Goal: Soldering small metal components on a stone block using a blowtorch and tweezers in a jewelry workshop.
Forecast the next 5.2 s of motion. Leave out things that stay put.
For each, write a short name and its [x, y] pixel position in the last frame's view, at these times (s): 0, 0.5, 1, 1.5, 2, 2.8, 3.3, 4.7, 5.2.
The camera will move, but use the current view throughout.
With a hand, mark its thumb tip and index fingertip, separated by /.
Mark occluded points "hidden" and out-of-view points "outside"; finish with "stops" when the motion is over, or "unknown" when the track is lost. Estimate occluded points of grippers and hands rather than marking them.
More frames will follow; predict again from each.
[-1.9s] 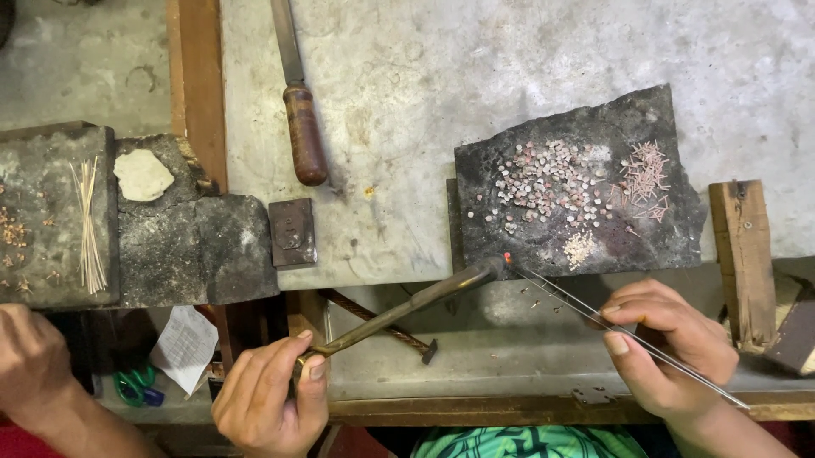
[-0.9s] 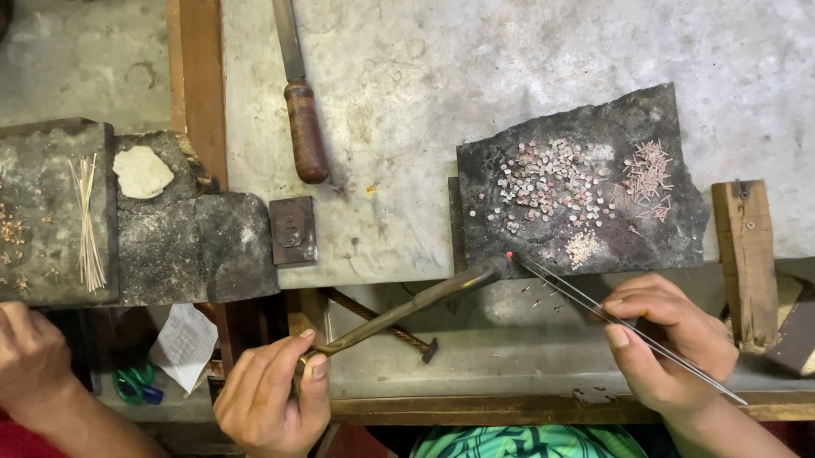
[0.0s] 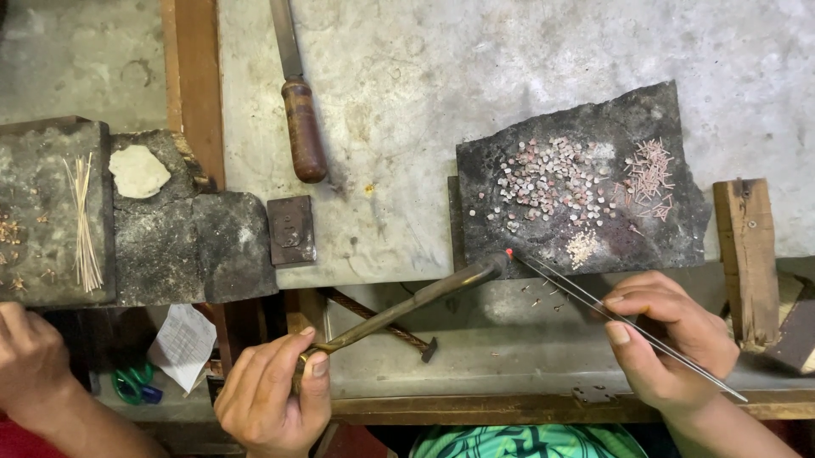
brass blowtorch: [401, 308] [401, 307] [402, 304] [400, 305] [403, 304] [406, 299] [404, 302] [358, 291] [359, 287]
long steel tweezers: [633, 327] [633, 325] [632, 323] [631, 321] [632, 320] [632, 319] [631, 321] [625, 340] [627, 343]
left hand: [322, 353]/[312, 333] [321, 352]/[314, 332] [322, 352]/[314, 331] [318, 355]/[309, 333] [320, 352]/[313, 332] [325, 349]/[317, 327] [320, 349]/[313, 329] [278, 357]/[275, 338] [281, 351]/[278, 332]
right hand: [612, 322]/[615, 303] [615, 320]/[616, 303] [611, 318]/[614, 299] [613, 317]/[613, 299] [615, 315]/[614, 297] [614, 315]/[615, 297] [613, 318]/[614, 300] [606, 332]/[611, 318] [608, 329]/[609, 320]

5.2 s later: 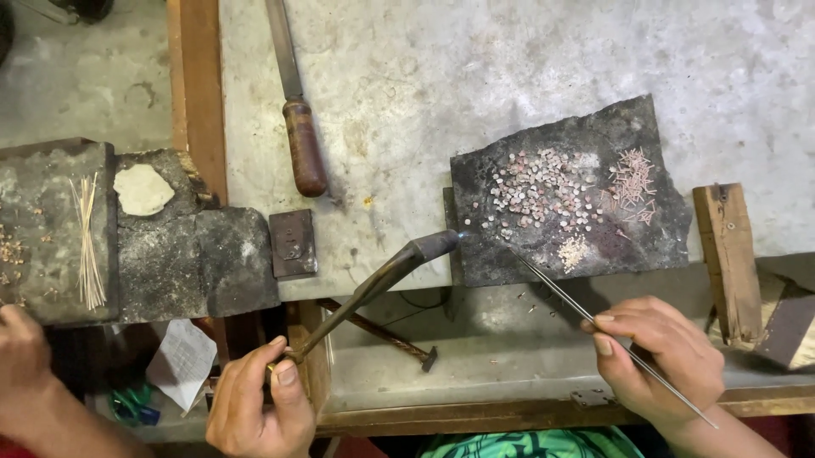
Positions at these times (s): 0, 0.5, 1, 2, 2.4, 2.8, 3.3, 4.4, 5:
brass blowtorch: [359, 298] [365, 276] [385, 263] [395, 264] [402, 280] [392, 276] [452, 290] [510, 282] [509, 282]
long steel tweezers: [619, 343] [645, 370] [682, 360] [720, 365] [792, 320] [778, 322] [770, 317] stops
left hand: [284, 362]/[281, 343] [285, 334]/[286, 317] [307, 324]/[307, 308] [321, 329]/[317, 311] [328, 345]/[322, 323] [320, 341]/[313, 322] [376, 332]/[367, 313] [445, 307]/[426, 291] [443, 308]/[425, 290]
right hand: [600, 331]/[601, 322] [644, 394]/[651, 375] [706, 391]/[713, 375] [753, 394]/[735, 383] [742, 309]/[743, 296] [741, 314]/[741, 299] [744, 312]/[736, 294] stops

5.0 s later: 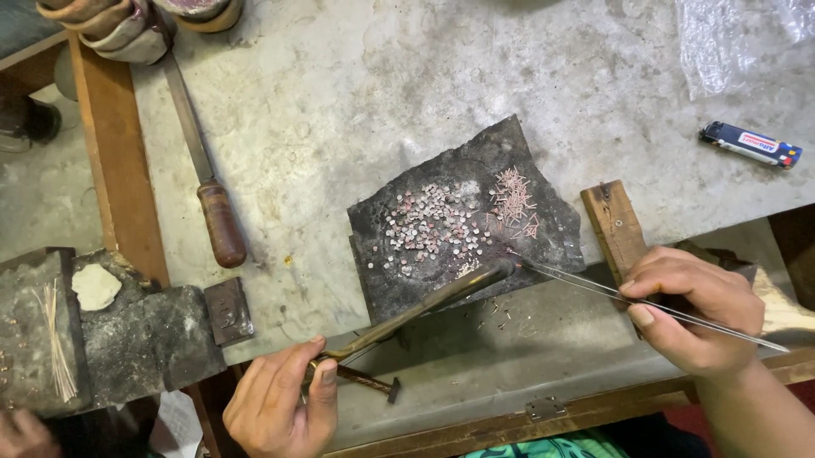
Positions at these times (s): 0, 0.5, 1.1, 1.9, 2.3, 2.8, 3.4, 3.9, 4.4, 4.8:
brass blowtorch: [401, 319] [403, 318] [404, 318] [401, 321] [394, 321] [336, 314] [323, 325] [322, 332] [314, 326] [297, 323]
long steel tweezers: [657, 307] [657, 307] [657, 307] [657, 307] [657, 307] [658, 306] [638, 296] [655, 301] [670, 322] [652, 312]
left hand: [332, 358]/[322, 342] [333, 357]/[324, 341] [332, 357]/[324, 342] [331, 360]/[323, 344] [322, 361]/[313, 346] [261, 380]/[264, 359] [249, 401]/[255, 378] [248, 412]/[253, 387] [243, 408]/[248, 383] [233, 406]/[240, 380]
right hand: [630, 306]/[626, 289] [631, 305]/[627, 289] [631, 307]/[628, 290] [629, 307]/[626, 290] [631, 305]/[628, 291] [635, 305]/[629, 290] [624, 297]/[619, 281] [641, 303]/[629, 291] [642, 320]/[636, 302] [623, 307]/[632, 293]

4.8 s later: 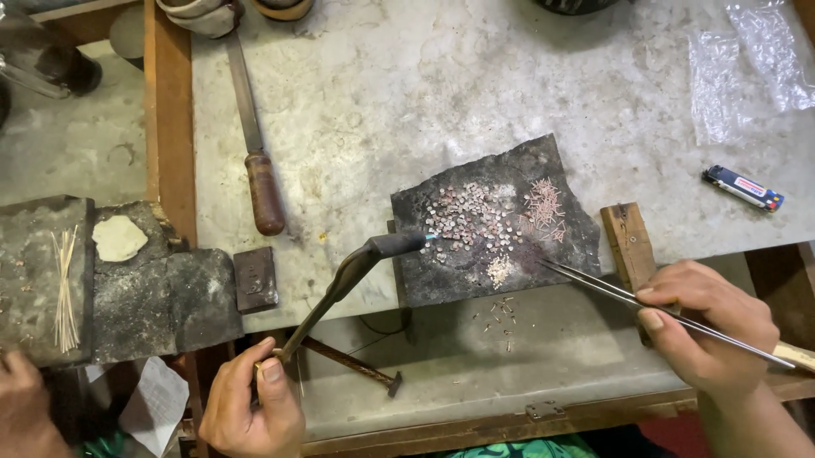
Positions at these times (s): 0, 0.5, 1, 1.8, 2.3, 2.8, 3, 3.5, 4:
brass blowtorch: [334, 294] [336, 293] [362, 282] [362, 290] [360, 295] [371, 301] [381, 310] [390, 314] [410, 315]
long steel tweezers: [666, 314] [625, 299] [667, 292] [671, 317] [674, 327] [661, 329] [652, 336] [624, 325] [646, 331]
left hand: [269, 362]/[270, 343] [271, 351]/[273, 338] [286, 339]/[286, 325] [285, 344]/[285, 331] [284, 345]/[285, 334] [292, 353]/[288, 334] [305, 353]/[303, 337] [312, 360]/[306, 340] [336, 350]/[328, 335]
right hand: [641, 308]/[648, 297] [597, 299]/[605, 288] [646, 283]/[652, 277] [649, 311]/[654, 299] [649, 319]/[650, 312] [639, 325]/[643, 312] [618, 330]/[625, 317] [597, 326]/[602, 311] [617, 325]/[621, 316]

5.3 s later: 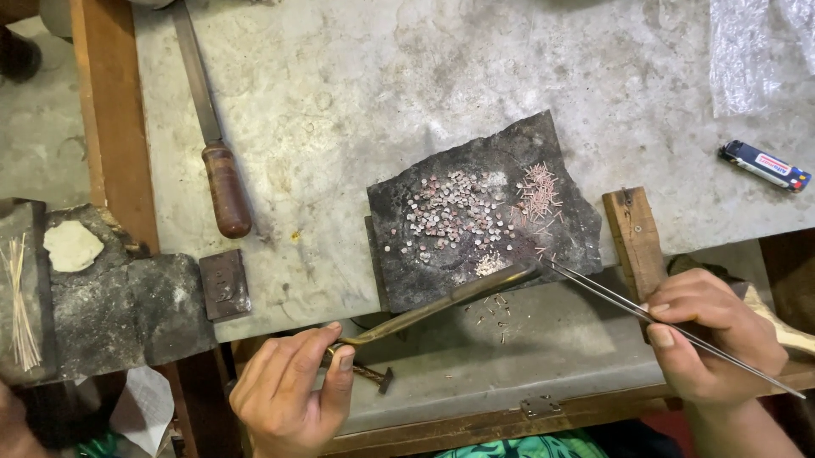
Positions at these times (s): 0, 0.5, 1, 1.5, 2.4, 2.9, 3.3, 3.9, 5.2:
brass blowtorch: [430, 308] [434, 308] [388, 296] [371, 298] [391, 303] [396, 308] [397, 308] [414, 311] [417, 310]
long steel tweezers: [675, 329] [676, 321] [672, 323] [640, 308] [658, 331] [652, 328] [652, 329] [657, 346] [654, 341]
tiny metal disc: hidden hidden [509, 247] [510, 247] [524, 258] [523, 259] [523, 259] [532, 264] [529, 264]
left hand: [349, 348]/[338, 332] [351, 347]/[340, 330] [307, 351]/[297, 330] [286, 358]/[281, 341] [307, 355]/[298, 337] [314, 356]/[305, 338] [315, 354]/[306, 337] [330, 352]/[321, 336] [335, 351]/[325, 335]
right hand: [654, 321]/[660, 310] [674, 325]/[661, 301] [630, 316]/[641, 297] [602, 302]/[609, 284] [621, 326]/[631, 311] [614, 318]/[625, 303] [613, 319]/[625, 305] [628, 331]/[636, 320] [620, 329]/[629, 315]

